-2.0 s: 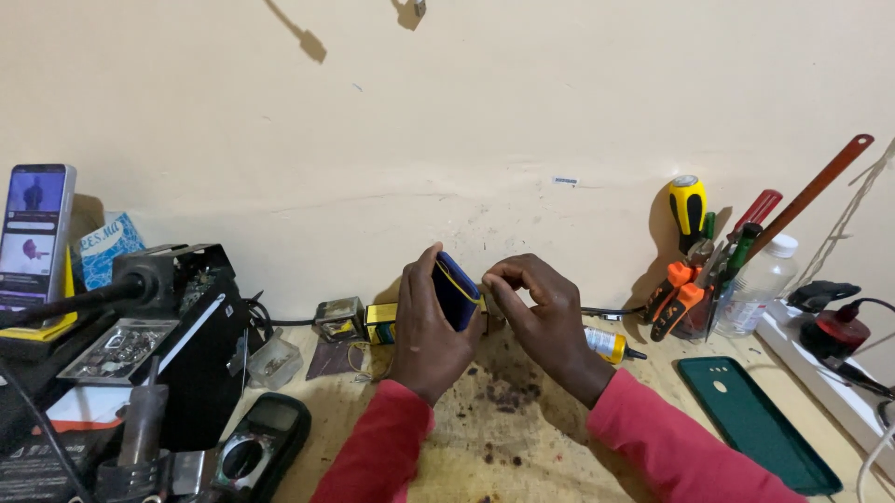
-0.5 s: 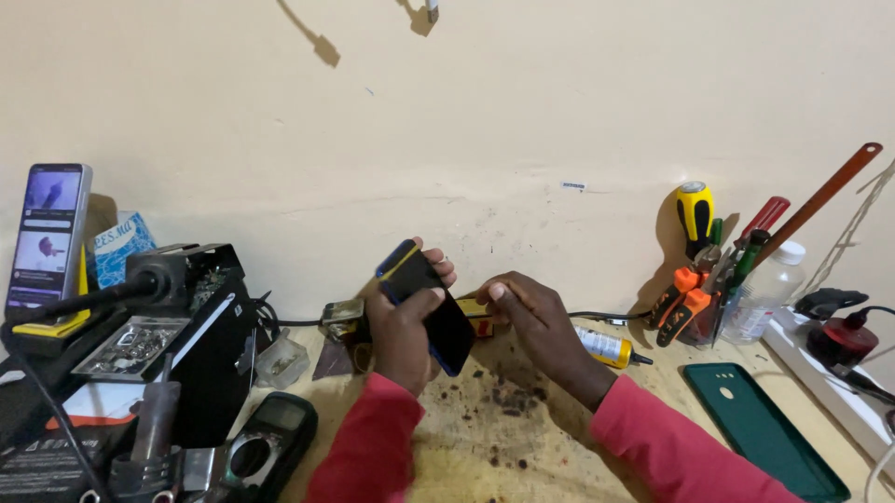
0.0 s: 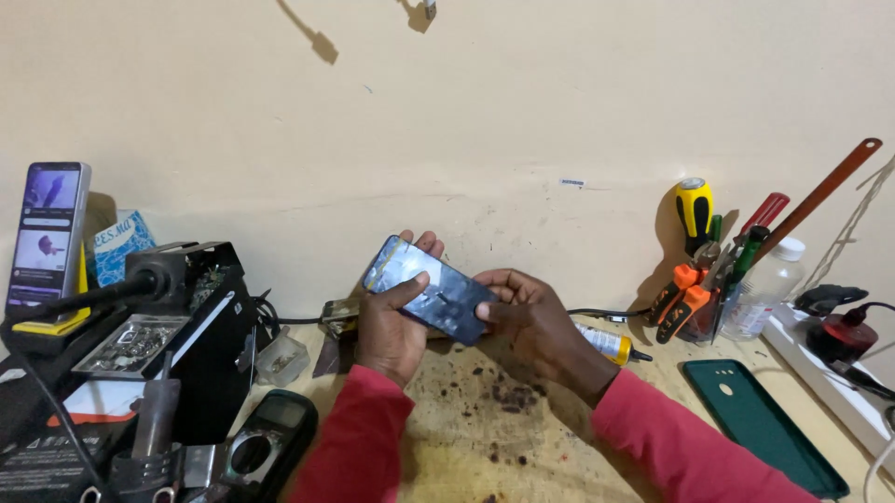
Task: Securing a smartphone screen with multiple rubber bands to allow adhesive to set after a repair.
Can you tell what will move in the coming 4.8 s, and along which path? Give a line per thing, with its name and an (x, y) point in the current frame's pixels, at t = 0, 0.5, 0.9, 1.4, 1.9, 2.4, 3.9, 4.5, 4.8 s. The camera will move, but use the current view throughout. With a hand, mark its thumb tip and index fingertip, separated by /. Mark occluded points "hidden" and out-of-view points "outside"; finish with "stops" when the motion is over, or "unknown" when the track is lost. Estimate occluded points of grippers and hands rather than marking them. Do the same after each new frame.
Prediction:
blue smartphone with black screen: (429, 291) (502, 351) (517, 365) (511, 352) (501, 355) (484, 297) (457, 329) (463, 331) (445, 322)
yellow rubber band: (383, 264) (495, 411) (517, 414) (515, 407) (496, 411) hidden (463, 387) (464, 383) (450, 372)
yellow rubber band: hidden (364, 358) (364, 358) (359, 327) (486, 230) (523, 250) (489, 280) (511, 275) (506, 267)
left hand: (428, 274)/(412, 234) (505, 318)/(525, 309) (532, 303)/(544, 317) (513, 309)/(524, 311) (520, 317)/(531, 306) (492, 302)/(501, 261) (474, 282)/(488, 280) (470, 284)/(485, 283) (450, 278)/(469, 276)
right hand: (478, 307)/(476, 279) (497, 287)/(482, 252) (413, 319)/(409, 315) (365, 316)/(376, 316) (493, 216)/(483, 219) (509, 274)/(506, 244) (528, 284)/(520, 268) (554, 265)/(548, 268) (588, 237)/(576, 248)

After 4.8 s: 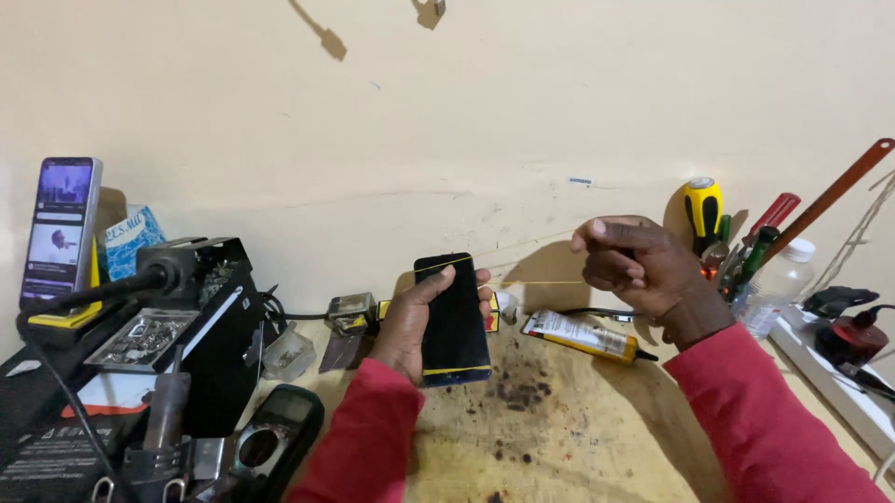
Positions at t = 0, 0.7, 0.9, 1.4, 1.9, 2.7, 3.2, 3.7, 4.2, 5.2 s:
blue smartphone with black screen: (452, 320) (501, 388) (478, 344) (462, 327) (447, 318) (477, 378) (460, 332) (447, 321) (485, 378) (476, 351)
yellow rubber band: (456, 370) (479, 437) (469, 399) (462, 375) (446, 370) (462, 415) (456, 385) (447, 373) (450, 425) (461, 400)
yellow rubber band: (515, 265) (514, 320) (476, 277) (519, 275) (507, 287) (508, 284) (509, 282) (488, 283) (515, 329) (482, 281)
left hand: (457, 276)/(476, 274) (542, 348)/(552, 349) (509, 296)/(515, 306) (473, 283)/(485, 284) (454, 276)/(468, 276) (511, 329)/(518, 325) (476, 282)/(488, 284) (459, 275)/(475, 277) (532, 343)/(533, 348) (516, 323)/(531, 326)
right hand: (597, 236)/(585, 247) (477, 295)/(470, 297) (498, 273)/(493, 271) (572, 269)/(567, 274) (565, 276)/(554, 289) (458, 296)/(455, 296) (562, 284)/(554, 273) (558, 254)/(529, 262) (496, 311)/(491, 321) (493, 283)/(477, 271)

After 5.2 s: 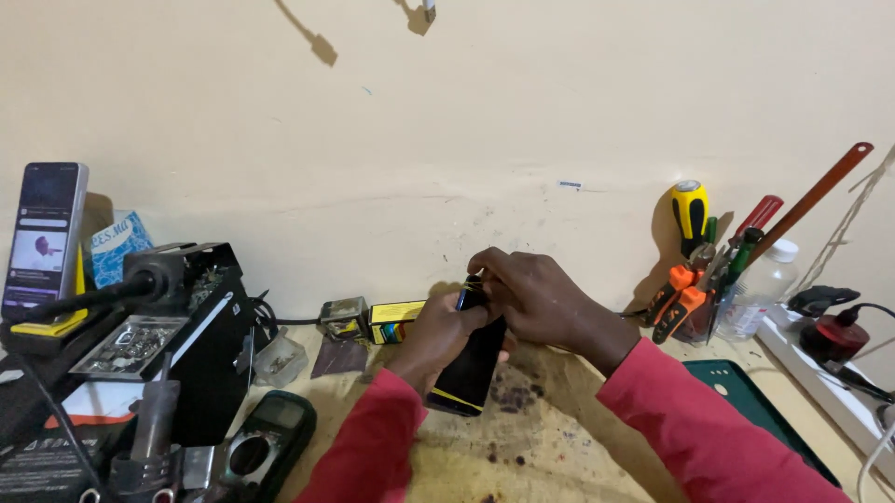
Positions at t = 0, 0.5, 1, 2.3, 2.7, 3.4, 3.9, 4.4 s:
yellow rubber band: (475, 282) (496, 308) (494, 308) (474, 285) (462, 276) (464, 290) (467, 287) (470, 284)
left hand: (510, 324)/(524, 326) (517, 327)/(517, 332) (511, 328)/(515, 338) (492, 302)/(494, 284) (491, 293)/(497, 297) (489, 323)/(501, 300) (472, 326)/(482, 300) (485, 307)/(489, 296)
right hand: (486, 284)/(471, 273) (478, 277)/(458, 263) (465, 284)/(438, 277) (486, 280)/(463, 276) (496, 277)/(472, 260) (485, 283)/(447, 257) (465, 296)/(429, 260) (496, 282)/(493, 261)

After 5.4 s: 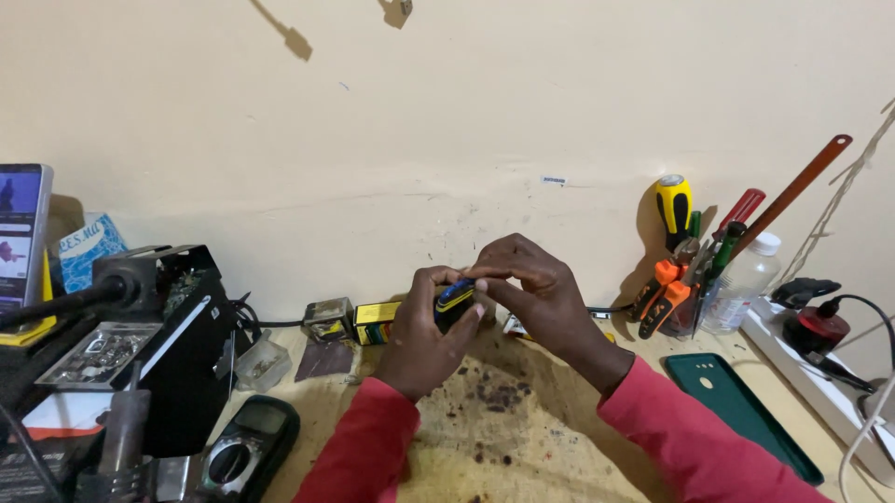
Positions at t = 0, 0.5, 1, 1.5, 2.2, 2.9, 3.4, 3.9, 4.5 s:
blue smartphone with black screen: (456, 302) (445, 300) (456, 303) (456, 293) (462, 293) (447, 307) (332, 285) (307, 282) (329, 286)
yellow rubber band: hidden hidden hidden hidden hidden hidden (371, 318) (346, 320) (364, 335)
yellow rubber band: (454, 300) (444, 300) (449, 314) (449, 296) (462, 295) (475, 312) (299, 255) (274, 248) (299, 244)
left hand: (479, 305)/(457, 277) (471, 301)/(456, 267) (473, 313)/(462, 275) (453, 312)/(456, 259) (478, 318)/(445, 248) (494, 322)/(469, 256) (329, 238)/(306, 216) (311, 236)/(277, 208) (338, 245)/(338, 223)
right hand: (479, 280)/(466, 267) (480, 284)/(458, 280) (485, 288)/(468, 276) (486, 290)/(461, 275) (479, 276)/(468, 297) (476, 281)/(478, 296) (414, 341)/(412, 342) (379, 341)/(377, 340) (409, 316)/(410, 320)

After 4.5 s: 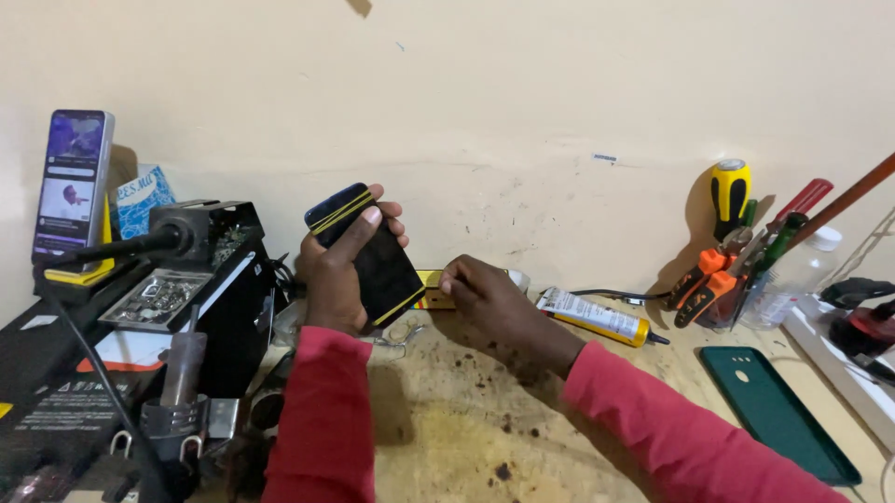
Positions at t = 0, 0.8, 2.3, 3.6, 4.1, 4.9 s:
blue smartphone with black screen: (368, 256) (368, 271) (464, 319) (463, 295) (480, 296) (502, 282)
yellow rubber band: (400, 306) (391, 325) (461, 374) (489, 345) (523, 331) (554, 265)
yellow rubber band: (341, 212) (345, 219) (467, 266) (440, 247) (446, 268) (454, 295)
tan rubber band: (414, 330) (433, 288) (533, 272) (501, 283) (524, 285) (565, 280)
left hand: (380, 216)/(379, 193) (376, 225)/(393, 207) (500, 279)/(505, 274) (462, 255)/(438, 227) (455, 252)/(457, 239) (482, 285)/(478, 268)
right hand: (442, 292)/(441, 296) (441, 274)/(436, 277) (543, 247)/(531, 233) (488, 307)/(480, 304) (504, 293)/(501, 293) (545, 261)/(538, 242)

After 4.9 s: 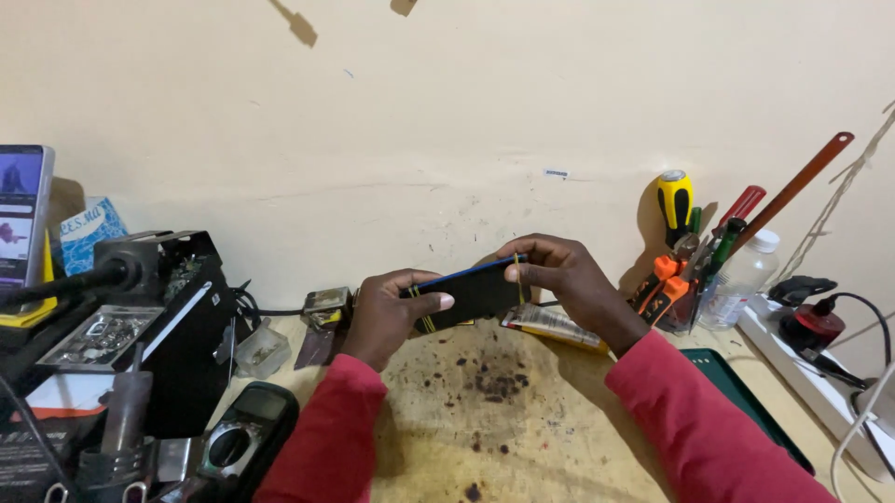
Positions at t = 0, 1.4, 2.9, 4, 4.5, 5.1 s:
blue smartphone with black screen: (468, 295) (454, 295) (435, 280) (460, 321) (468, 324) (400, 271)
yellow rubber band: (519, 275) (460, 234) (437, 228) (476, 255) (429, 233) (388, 213)
yellow rubber band: (422, 310) (447, 351) (438, 333) (439, 383) (425, 348) (414, 318)
tan rubber band: (522, 291) (533, 261) (454, 309) (480, 330) (478, 302) (476, 275)
left hand: (449, 298)/(445, 282) (467, 295)/(489, 287) (452, 281)/(464, 277) (456, 317)/(505, 319) (486, 335)/(488, 342) (431, 270)/(435, 265)
right hand: (509, 272)/(502, 253) (537, 218)/(516, 255) (504, 347)/(487, 358) (496, 295)/(506, 309) (468, 280)/(453, 287) (533, 274)/(526, 273)

